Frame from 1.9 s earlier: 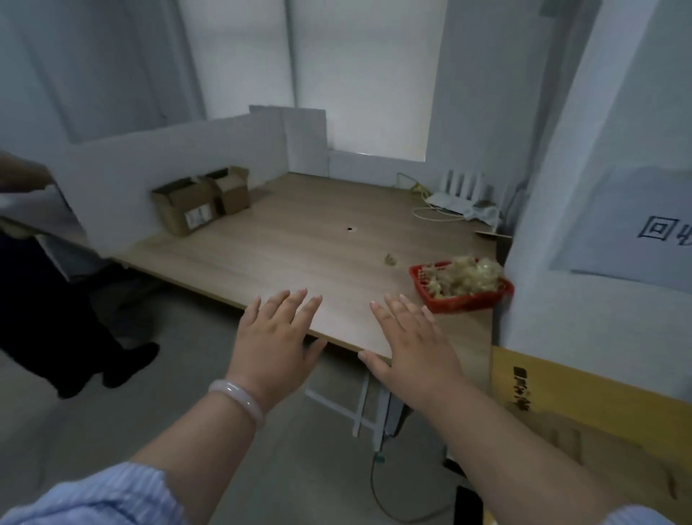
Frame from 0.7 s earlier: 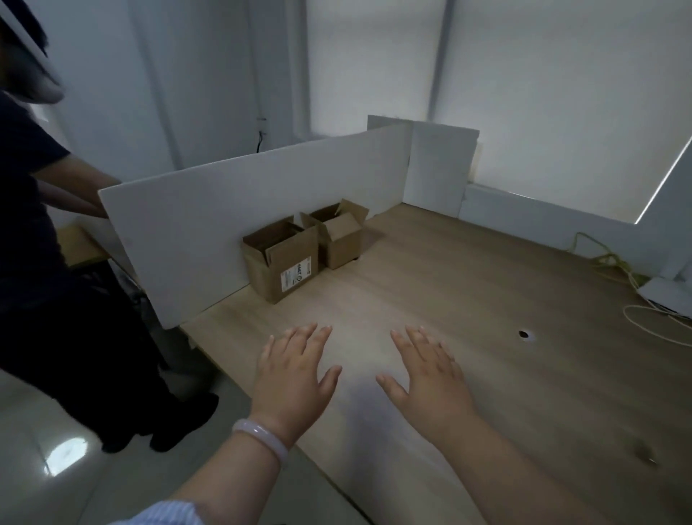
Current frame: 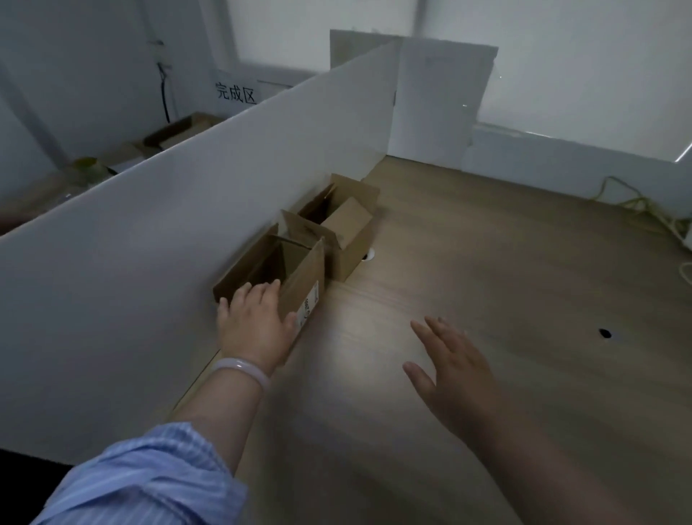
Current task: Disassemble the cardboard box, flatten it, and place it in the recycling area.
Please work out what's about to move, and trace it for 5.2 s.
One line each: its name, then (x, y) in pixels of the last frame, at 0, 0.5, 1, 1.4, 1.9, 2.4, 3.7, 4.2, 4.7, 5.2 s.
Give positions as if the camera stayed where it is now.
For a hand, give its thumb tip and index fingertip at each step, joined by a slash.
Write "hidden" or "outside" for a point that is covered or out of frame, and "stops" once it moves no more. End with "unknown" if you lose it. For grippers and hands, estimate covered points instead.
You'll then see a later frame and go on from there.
cardboard box with white shipping label: (281, 281) (368, 334) (441, 369) (466, 366) (543, 401) (548, 452) (531, 484) (517, 478) stops
strip of clear packing tape: hidden hidden hidden hidden (552, 428) (571, 435) (552, 460) (509, 434) (500, 433) (501, 432)
left hand: (292, 310)/(276, 279) (345, 363)/(356, 356) (408, 397)/(373, 331) (424, 364)/(412, 347) (489, 367)/(492, 340) (511, 386)/(505, 384) (507, 432)/(491, 412) (473, 453)/(483, 453) (461, 460)/(470, 467) (469, 413)/(473, 412)
right hand: (407, 361)/(413, 320) (443, 378)/(459, 335) (510, 418)/(519, 381) (535, 419)/(546, 383) (631, 443)/(659, 409) (652, 439)/(640, 458) (618, 464)/(635, 441) (533, 479)/(530, 425) stops

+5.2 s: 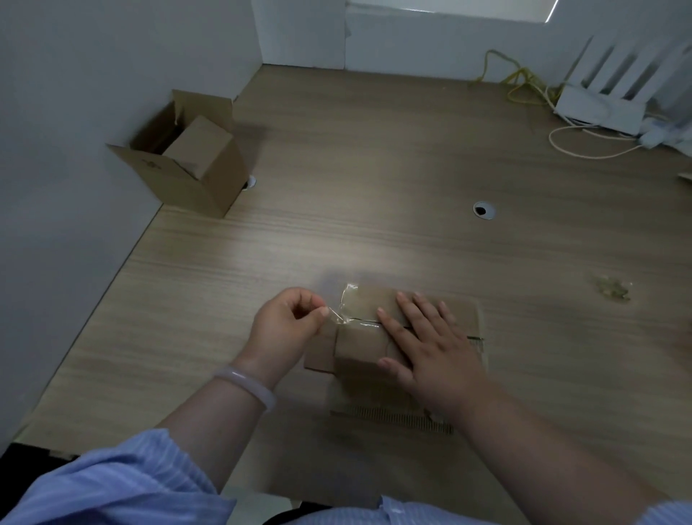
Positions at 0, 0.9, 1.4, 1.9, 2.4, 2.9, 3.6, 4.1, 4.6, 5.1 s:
cardboard box with white shipping label: (387, 357) (387, 353) (386, 351) (386, 352) (386, 351) (385, 353) (395, 364) (401, 354) (402, 361) (408, 358)
strip of clear packing tape: (351, 320) (355, 317) (350, 319) (349, 322) (346, 319) (354, 325) (389, 325) (443, 308) (421, 334) (467, 321)
left hand: (323, 312)/(321, 309) (334, 298)/(334, 301) (331, 287)/(337, 296) (341, 288)/(341, 288) (326, 310)/(328, 318) (339, 315)/(335, 307) (379, 321)/(392, 316) (377, 333)/(373, 311) (393, 336)/(397, 322) (396, 337)/(399, 315)
right hand: (381, 354)/(384, 311) (381, 354)/(383, 312) (380, 354)/(383, 312) (380, 353)/(382, 312) (379, 354)/(382, 312) (380, 354)/(382, 312) (378, 326)/(383, 321) (453, 288)/(457, 285) (425, 337)/(420, 333) (477, 302)/(484, 304)

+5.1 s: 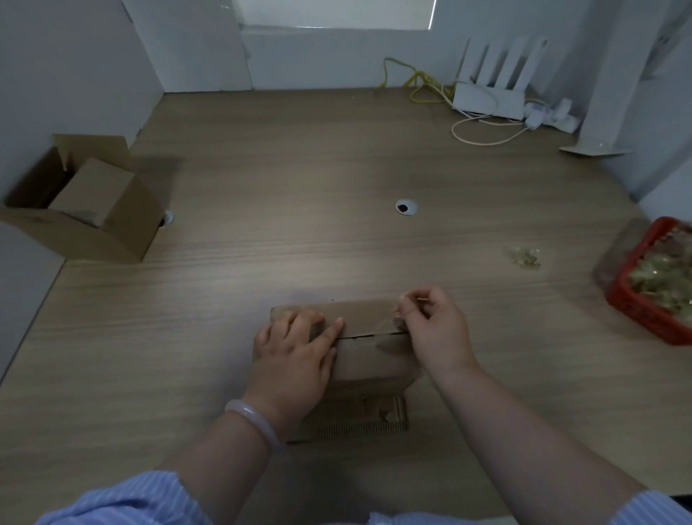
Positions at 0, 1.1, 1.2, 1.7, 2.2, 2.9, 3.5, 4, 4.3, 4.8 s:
cardboard box with white shipping label: (348, 368) (359, 364) (361, 362) (360, 362) (360, 364) (368, 363) stops
strip of clear packing tape: (394, 319) (412, 320) (417, 327) (417, 338) (416, 338) (426, 336) (418, 339) (434, 348) (443, 350) (432, 329)
left hand: (332, 350)/(333, 328) (345, 342)/(349, 319) (347, 340)/(350, 318) (346, 341)/(351, 318) (348, 344)/(356, 320) (363, 345)/(358, 315) stops
right hand: (400, 300)/(405, 300) (421, 318)/(420, 314) (427, 323)/(435, 315) (435, 326)/(424, 313) (399, 299)/(394, 300) (430, 300)/(434, 307) (418, 329)/(417, 322) (439, 342)/(442, 342) (436, 329)/(445, 324) (428, 336)/(424, 299)

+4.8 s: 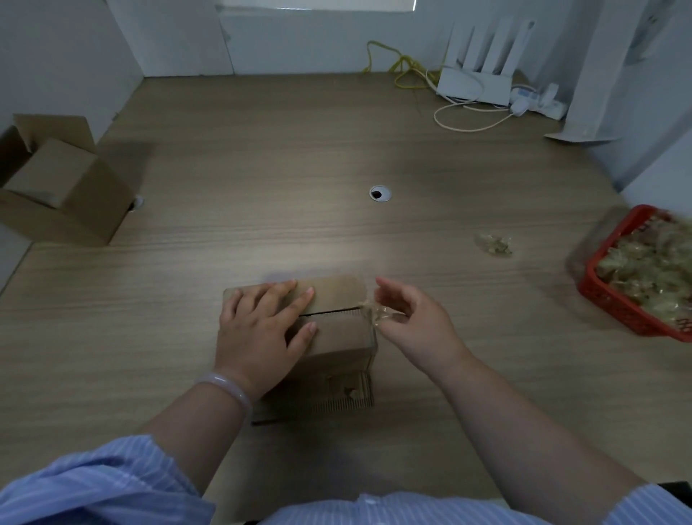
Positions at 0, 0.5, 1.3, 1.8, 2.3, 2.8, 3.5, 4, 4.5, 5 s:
cardboard box with white shipping label: (316, 347) (314, 346) (317, 344) (319, 342) (319, 342) (341, 344) (342, 344) (315, 342) (306, 341) (303, 317)
strip of clear packing tape: (379, 313) (378, 314) (376, 317) (385, 338) (380, 335) (390, 315) (467, 290) (491, 302) stops
left hand: (310, 323)/(306, 294) (311, 324)/(306, 296) (313, 321)/(306, 294) (315, 316)/(308, 288) (314, 318)/(307, 290) (338, 322)/(332, 296) (339, 322)/(331, 294) (268, 326)/(234, 298) (248, 340)/(249, 327) (272, 322)/(234, 267)
right hand: (375, 319)/(372, 283) (371, 318)/(371, 314) (361, 336)/(369, 290) (390, 337)/(387, 334) (384, 339)/(383, 323) (393, 311)/(400, 309) (479, 292)/(480, 285) (386, 321)/(379, 303) (358, 325)/(355, 316) (336, 311)/(363, 261)

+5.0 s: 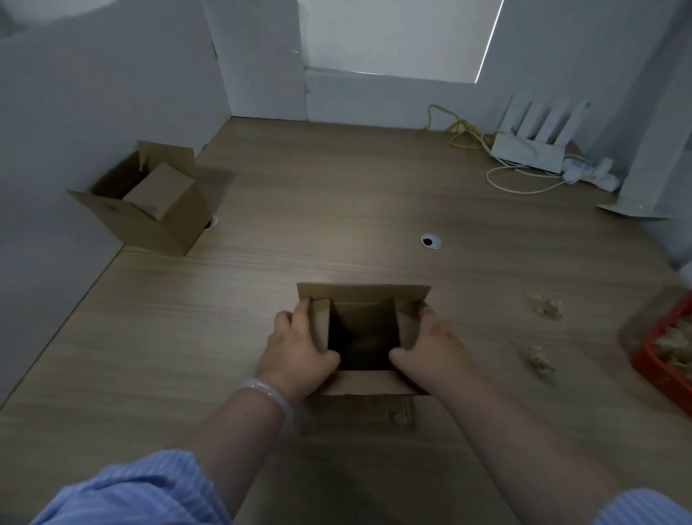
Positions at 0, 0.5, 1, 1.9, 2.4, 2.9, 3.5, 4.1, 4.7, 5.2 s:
cardboard box with white shipping label: (362, 349) (370, 318) (354, 375) (364, 367) (370, 375) (391, 426) outside hidden hidden outside
left hand: (336, 349)/(307, 293) (279, 379)/(326, 337) (338, 409)/(330, 384) (343, 387)/(332, 353) (316, 389)/(294, 362) (321, 431)/(300, 402) outside unknown
right hand: (394, 348)/(421, 304) (458, 304)/(444, 309) (417, 413)/(431, 360) (398, 377)/(404, 346) (419, 383)/(442, 350) (455, 462)/(482, 444) outside unknown

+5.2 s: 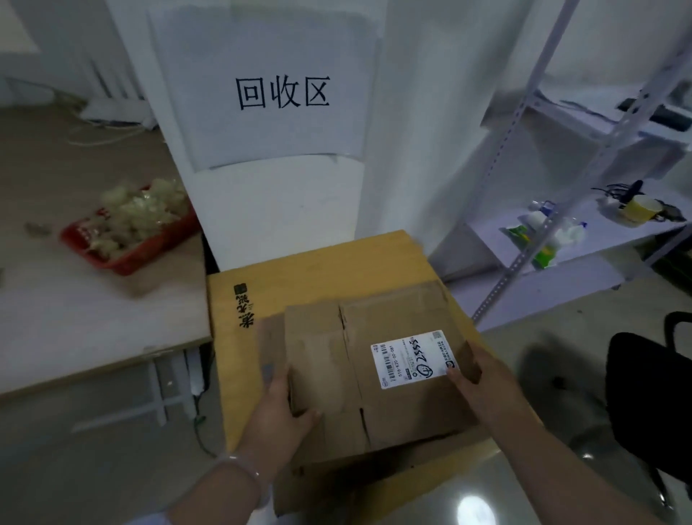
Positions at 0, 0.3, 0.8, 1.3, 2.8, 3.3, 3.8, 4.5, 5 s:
cardboard box with white shipping label: (376, 373) (375, 384) (306, 418) hidden hidden hidden hidden hidden hidden
left hand: (321, 410)/(299, 363) (294, 412)/(279, 373) outside outside outside outside outside outside outside
right hand: (448, 367)/(468, 345) (397, 359)/(407, 326) (51, 457)/(56, 363) outside outside outside outside outside outside

